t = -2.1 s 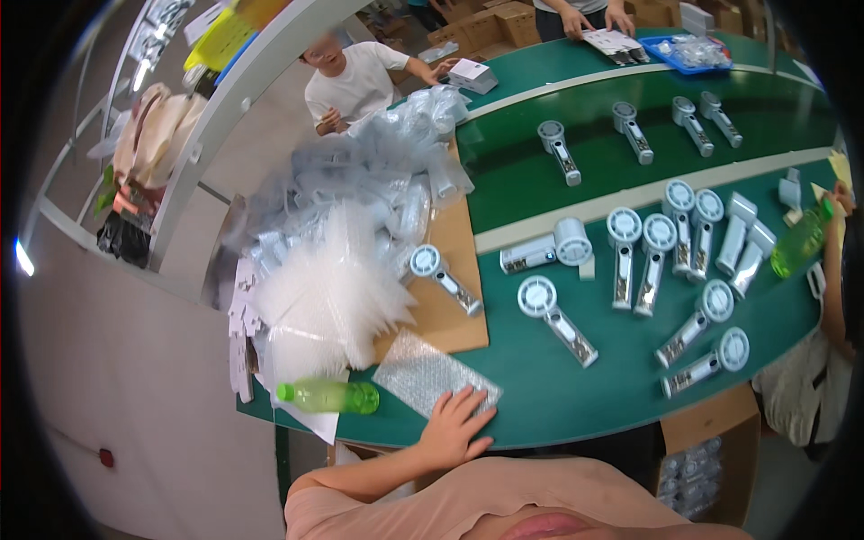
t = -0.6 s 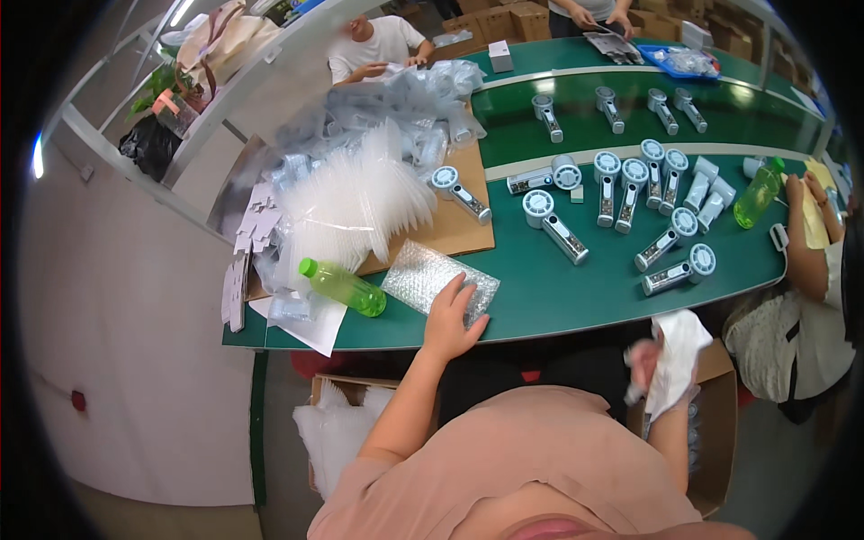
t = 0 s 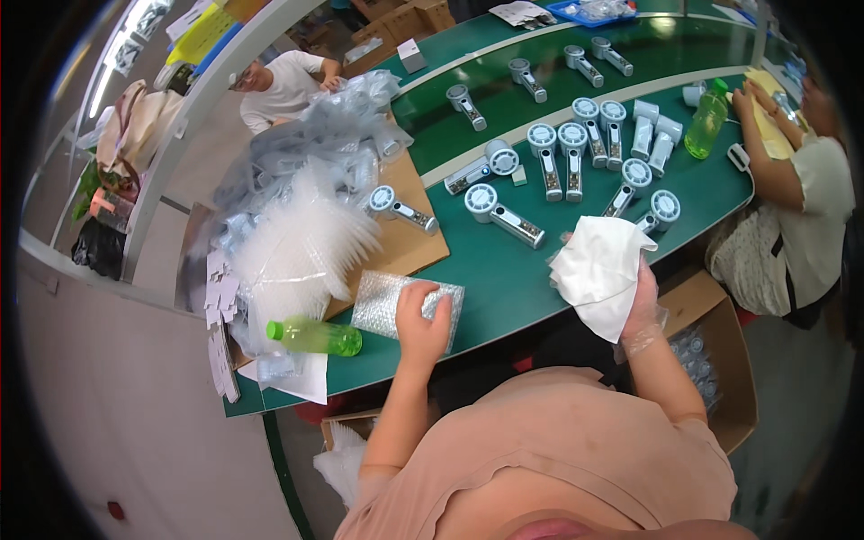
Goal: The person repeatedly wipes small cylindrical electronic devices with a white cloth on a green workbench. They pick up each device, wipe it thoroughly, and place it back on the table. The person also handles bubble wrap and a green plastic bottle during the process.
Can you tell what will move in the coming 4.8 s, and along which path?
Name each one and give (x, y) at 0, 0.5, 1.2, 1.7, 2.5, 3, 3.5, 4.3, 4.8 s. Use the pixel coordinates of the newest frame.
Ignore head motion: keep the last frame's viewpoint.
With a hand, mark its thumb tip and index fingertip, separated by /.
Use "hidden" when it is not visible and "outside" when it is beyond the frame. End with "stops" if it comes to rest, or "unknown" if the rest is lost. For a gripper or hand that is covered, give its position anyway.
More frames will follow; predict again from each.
white wiping cloth: (599, 270) (577, 194) (571, 164) (507, 228) (537, 285) (498, 326) (509, 326) (508, 326) (510, 303)
light blue handheld fan: (466, 105) (466, 105) (539, 197) (504, 224) (492, 270) (455, 314) (465, 323) (462, 321) (480, 281)
bubble wrap pouch: (405, 308) (405, 308) (405, 308) (405, 308) (405, 307) (394, 303) (395, 313) (398, 316) (412, 254)
left hand: (447, 296)/(438, 286) (490, 132)/(474, 121) (518, 256)/(520, 214) (496, 277)/(480, 247) (439, 316)/(439, 316) (432, 303)/(434, 308) (431, 327)/(425, 319) (436, 317)/(436, 318) (469, 302)/(461, 293)
right hand: (634, 238)/(588, 224) (609, 174)/(565, 160) (563, 179)/(564, 148) (515, 229)/(494, 209) (515, 299)/(514, 288) (480, 336)/(481, 335) (499, 340)/(489, 330) (494, 338)/(490, 332) (495, 304)/(488, 312)

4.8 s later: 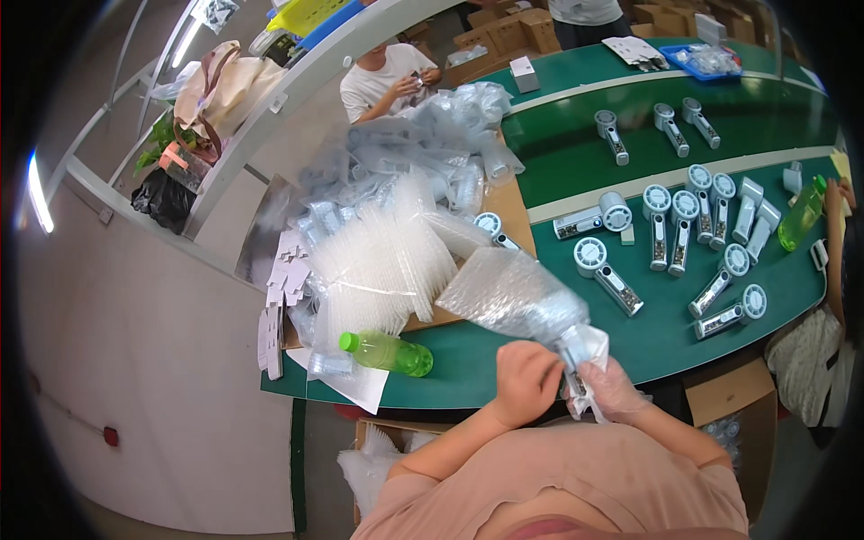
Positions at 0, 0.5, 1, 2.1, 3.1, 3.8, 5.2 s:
white wiping cloth: (591, 364) (608, 355) (594, 369) (573, 363) (670, 319) (660, 309) (699, 329)
light blue handheld fan: (570, 337) (577, 327) (564, 342) (571, 332) (408, 170) (276, 233) hidden
bubble wrap pouch: (510, 294) (546, 256) (554, 279) (567, 361) (395, 168) (266, 224) hidden
left hand: (556, 357)/(551, 347) (572, 363)/(576, 354) (554, 336)/(551, 316) (546, 348)/(552, 356) (335, 164)/(344, 171) (243, 211)/(251, 212) (620, 309)/(642, 305)
right hand: (577, 363)/(567, 366) (600, 342)/(579, 354) (583, 358)/(566, 371) (571, 377)/(565, 347) (683, 292)/(651, 290) (677, 276)/(650, 282) (712, 328)/(714, 309)

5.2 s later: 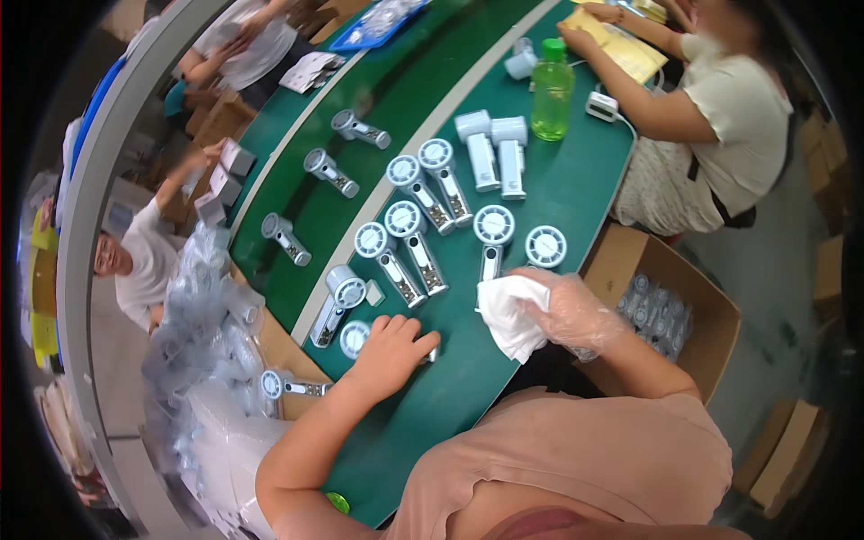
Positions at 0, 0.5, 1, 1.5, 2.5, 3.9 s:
white wiping cloth: (512, 313) (570, 216) (580, 166) (404, 360) (426, 403) (227, 384)
light blue handheld fan: (285, 238) (285, 238) (315, 220) (410, 390) (389, 372) (186, 379)
light blue handheld fan: (381, 343) (426, 323) stops
left hand: (425, 355)/(440, 337) (376, 264)/(355, 248) (327, 252)/(310, 240) (414, 422)/(396, 392) (342, 445)/(337, 446) (412, 449)/(405, 451)
right hand: (525, 302)/(515, 278) (591, 199)/(581, 193) (589, 189)/(576, 178) (409, 338)/(389, 334) (412, 425)/(403, 395) (246, 408)/(243, 394)

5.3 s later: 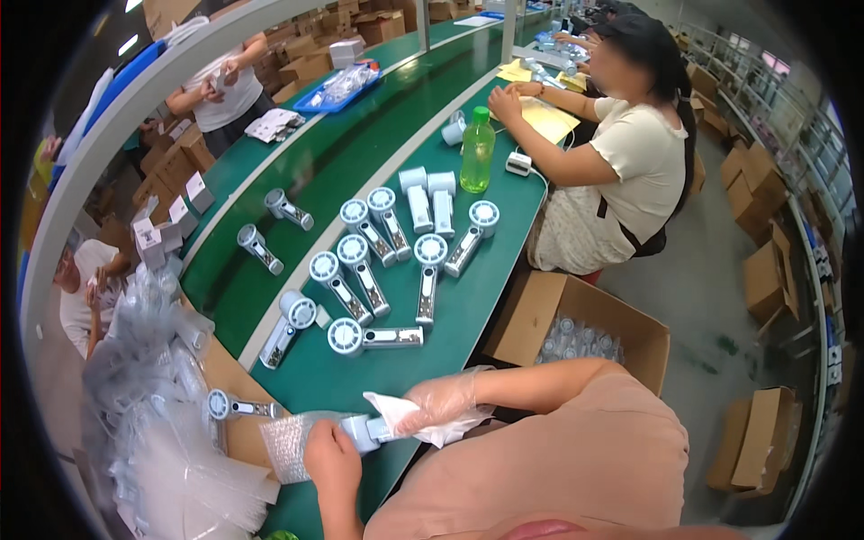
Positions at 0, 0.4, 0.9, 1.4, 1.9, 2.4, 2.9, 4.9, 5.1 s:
white wiping cloth: (412, 416) (393, 431) (414, 417) (408, 421) (404, 430) (402, 422) (384, 432) (385, 337) (372, 343)
light blue handheld fan: (369, 431) (366, 448) (382, 440) (376, 440) (376, 443) (356, 403) (335, 414) (108, 506) (105, 478)
bubble wrap pouch: (300, 444) (304, 458) (311, 452) (306, 456) (301, 447) (274, 381) (286, 394) hidden (99, 481)
left hand: (338, 430)/(336, 435) (338, 453)/(336, 453) (350, 447)/(349, 445) (341, 441)/(343, 443) (355, 443)/(351, 438) (345, 439)/(330, 436) (349, 428)/(350, 419) unknown
right hand: (399, 433)/(408, 429) (406, 447)/(404, 432) (424, 439)/(418, 425) (413, 443)/(413, 429) (409, 450)/(411, 434) (387, 421)/(374, 415) (368, 423)/(360, 432) (384, 336)/(377, 312) (369, 338)/(360, 315)

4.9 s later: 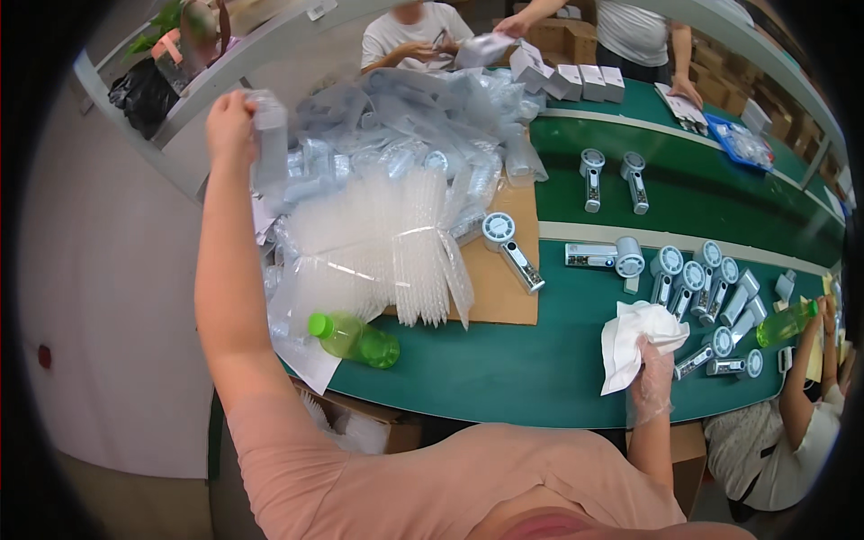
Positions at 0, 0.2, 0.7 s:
white wiping cloth: (635, 340) (630, 335) (653, 321)
light blue handheld fan: (269, 151) (295, 137) hidden
bubble wrap pouch: (267, 142) (284, 133) hidden
left hand: (239, 94)/(248, 95) (227, 101)/(236, 100) (461, 123)/(460, 99)
right hand: (638, 341)/(648, 321) (637, 331)/(643, 310) (695, 313)/(667, 281)

